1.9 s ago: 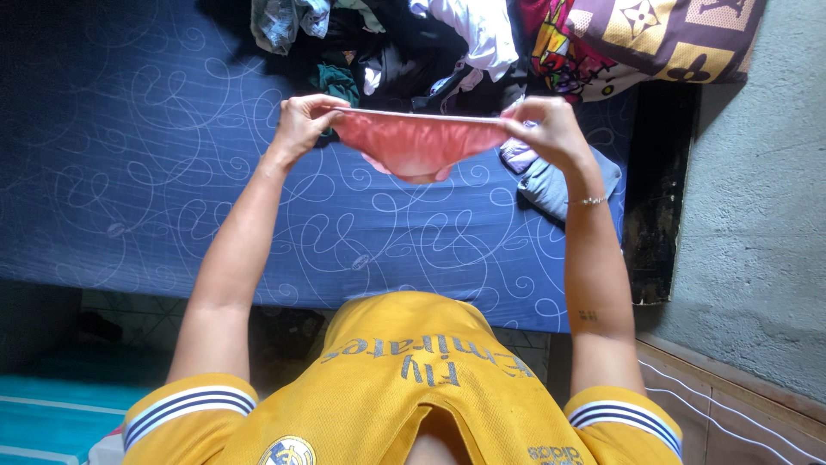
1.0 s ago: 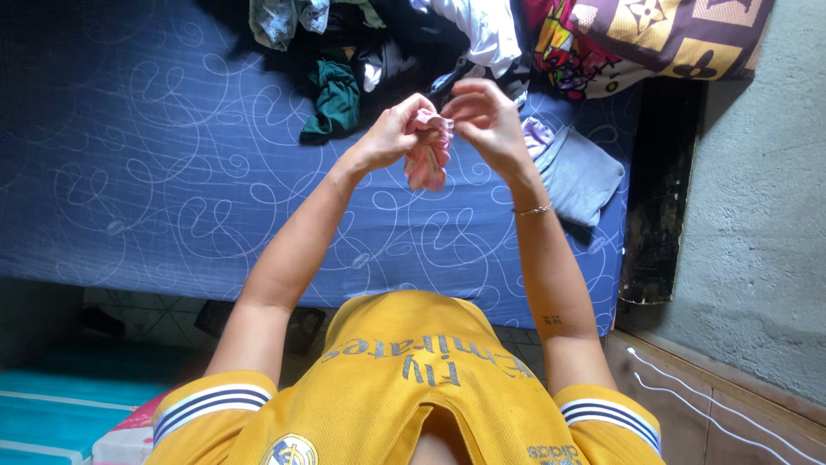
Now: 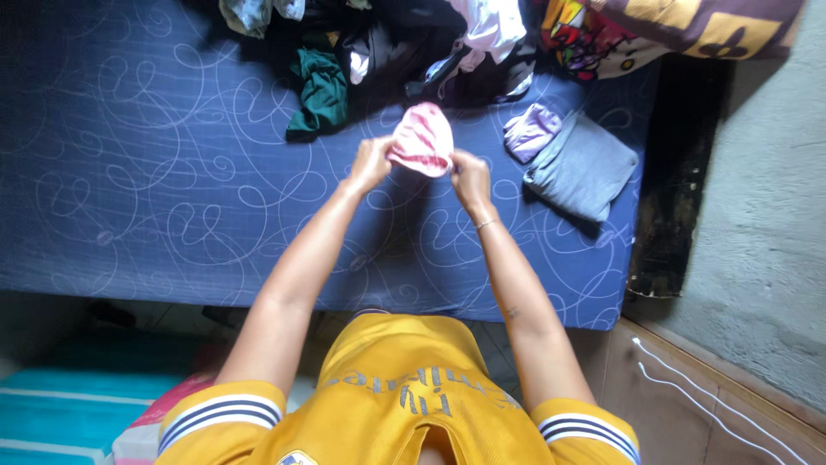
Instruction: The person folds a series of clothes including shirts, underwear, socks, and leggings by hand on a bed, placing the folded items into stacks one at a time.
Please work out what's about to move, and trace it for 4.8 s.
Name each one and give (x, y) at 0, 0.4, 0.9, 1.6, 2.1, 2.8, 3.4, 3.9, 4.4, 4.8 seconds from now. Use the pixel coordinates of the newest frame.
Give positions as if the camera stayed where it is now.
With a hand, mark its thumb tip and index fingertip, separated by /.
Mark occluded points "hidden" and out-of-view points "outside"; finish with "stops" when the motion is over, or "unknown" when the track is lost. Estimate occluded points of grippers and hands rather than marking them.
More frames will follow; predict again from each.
pink underwear: (422, 141) (423, 154) (416, 158) (451, 150) (517, 157) (590, 183) (582, 240) stops
white short-sleeved top: (490, 26) (490, 26) (490, 26) (490, 26) (490, 26) (490, 26) (490, 26) (490, 26) outside outside
left hand: (388, 154)/(402, 146) (399, 161)/(394, 143) (406, 172)/(397, 154) (443, 168)/(434, 138) (492, 154)/(493, 137) (533, 172)/(529, 155) (569, 197)/(568, 185) (477, 76)/(470, 62) (432, 20)/(435, 11) outside
right hand: (453, 163)/(446, 151) (446, 182)/(449, 177) (413, 172)/(452, 151) (447, 154)/(444, 145) (507, 146)/(506, 123) (580, 182)/(591, 178) (571, 231)/(597, 229) (488, 57)/(489, 49) outside outside

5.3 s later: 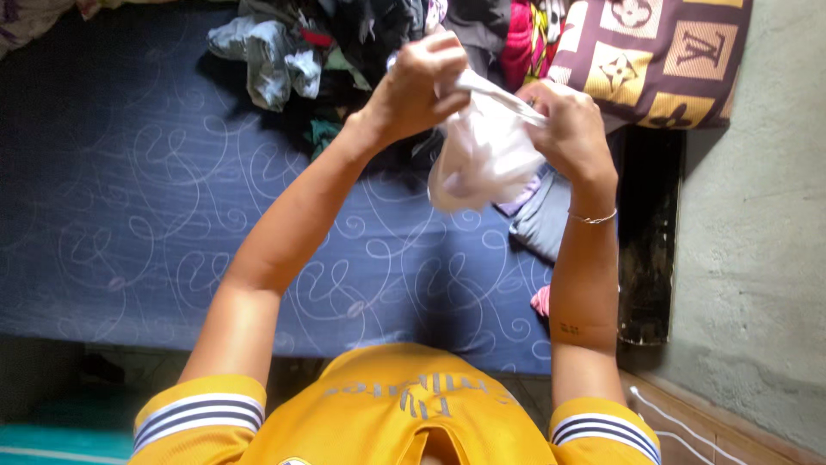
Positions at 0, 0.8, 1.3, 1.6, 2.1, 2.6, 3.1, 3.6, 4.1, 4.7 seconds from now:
white short-sleeved top: (484, 149) (447, 163) (431, 177) (429, 119) (420, 206) (421, 196) (425, 209) (407, 234) (404, 256) (404, 226)
left hand: (461, 92)/(451, 70) (350, 115)/(335, 110) (343, 164)/(347, 148) (353, 140)/(356, 120) (356, 183)/(357, 167) (325, 146)/(328, 154) (343, 182)/(340, 178) (369, 204)/(368, 194) (366, 192)/(376, 181) (358, 156)/(355, 152)
right hand: (526, 122)/(522, 103) (539, 145)/(543, 139) (535, 196)/(524, 177) (532, 115)/(541, 106) (499, 188)/(507, 185) (510, 180)/(511, 181) (503, 195)/(505, 195) (465, 214)/(465, 206) (457, 205)/(456, 190) (470, 187)/(476, 182)

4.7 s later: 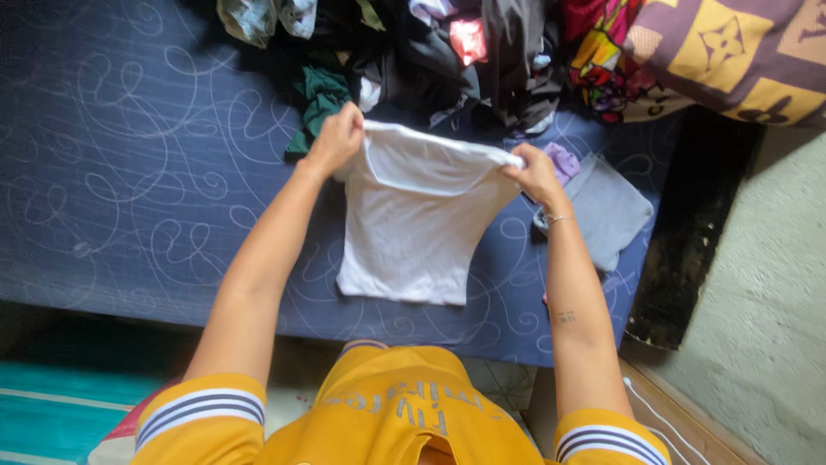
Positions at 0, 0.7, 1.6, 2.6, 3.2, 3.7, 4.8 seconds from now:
white short-sleeved top: (416, 217) (440, 197) (430, 192) (425, 190) (427, 198) (424, 201) (426, 206)
left hand: (361, 125)/(357, 119) (349, 223)/(349, 213) (379, 154)/(372, 149) (347, 171)/(323, 162) (382, 175)/(367, 166) (378, 197)/(349, 172) (402, 219)/(404, 182)
right hand: (501, 170)/(509, 164) (532, 257)/(531, 243) (497, 181)/(507, 179) (509, 215)/(519, 208) (480, 194)/(488, 194) (473, 222)/(502, 219) (453, 181)/(459, 180)

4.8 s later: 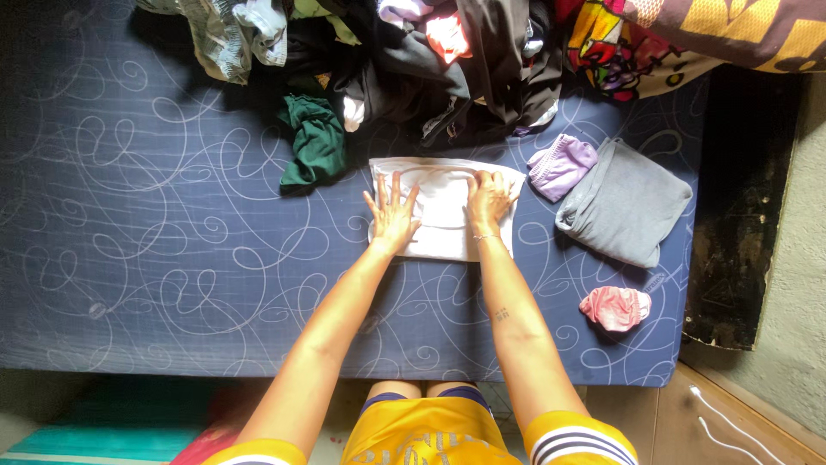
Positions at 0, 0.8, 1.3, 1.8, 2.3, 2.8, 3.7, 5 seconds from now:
white short-sleeved top: (443, 209) (445, 211) (420, 199) (419, 204) (486, 224) (549, 228) (604, 223) (636, 246)
folded gray garment: (625, 203) (625, 203) (625, 203) (625, 203) (625, 203) (654, 172) (693, 142) (693, 142)
left hand: (420, 225)/(417, 186) (394, 211)/(357, 196) (378, 191)/(389, 203) (406, 201)/(401, 193) (472, 220)/(476, 202) (527, 224)/(532, 207) (558, 223)/(556, 188) (352, 184)/(329, 143)
right hand: (470, 179)/(476, 177) (494, 220)/(525, 213) (407, 210)/(415, 185) (443, 222)/(451, 210) (560, 219)/(546, 224) (632, 189)/(632, 186) (624, 230)/(641, 223) (369, 157)/(372, 130)

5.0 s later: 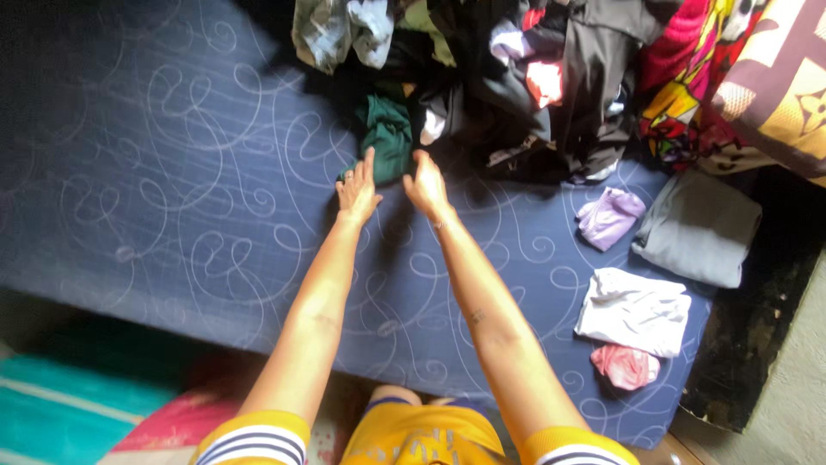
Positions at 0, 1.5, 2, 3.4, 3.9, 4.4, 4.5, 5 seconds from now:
dark green shorts: (385, 138) (498, 274) (519, 311) (530, 254) (514, 255) (533, 244) (526, 249) (516, 241)
left hand: (382, 198)/(370, 154) (487, 273)/(493, 255) (540, 290)/(525, 282) (491, 258)/(490, 239) (421, 174)/(426, 170) (443, 197)/(446, 193) (429, 224)/(425, 220) (462, 215)/(465, 223)
right hand: (406, 175)/(415, 151) (487, 292)/(512, 258) (540, 287)/(539, 276) (552, 247)/(539, 228) (600, 296)/(587, 278) (647, 249)/(635, 244) (640, 243)/(630, 241) (593, 240)/(592, 231)

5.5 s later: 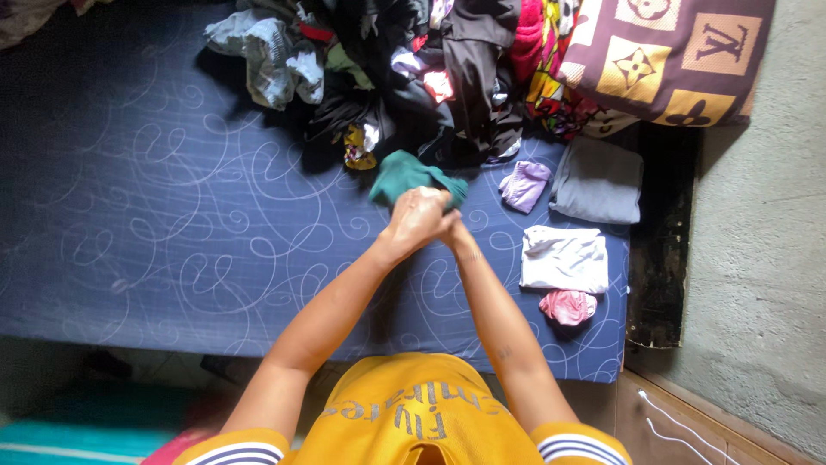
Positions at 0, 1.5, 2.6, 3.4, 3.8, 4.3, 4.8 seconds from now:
dark green shorts: (413, 180) (411, 191) (419, 157) (423, 166) (409, 183) (418, 157) (433, 231)
left hand: (461, 217)/(443, 209) (412, 152)/(406, 145) (343, 133)/(335, 127) (398, 147)/(388, 128) (416, 188)/(414, 152) (392, 166)/(395, 147) (394, 269)/(398, 254)
right hand: (427, 198)/(424, 199) (433, 180)/(437, 142) (497, 155)/(501, 146) (455, 145)/(465, 138) (425, 193)/(428, 131) (448, 173)/(444, 141) (432, 281)/(432, 264)

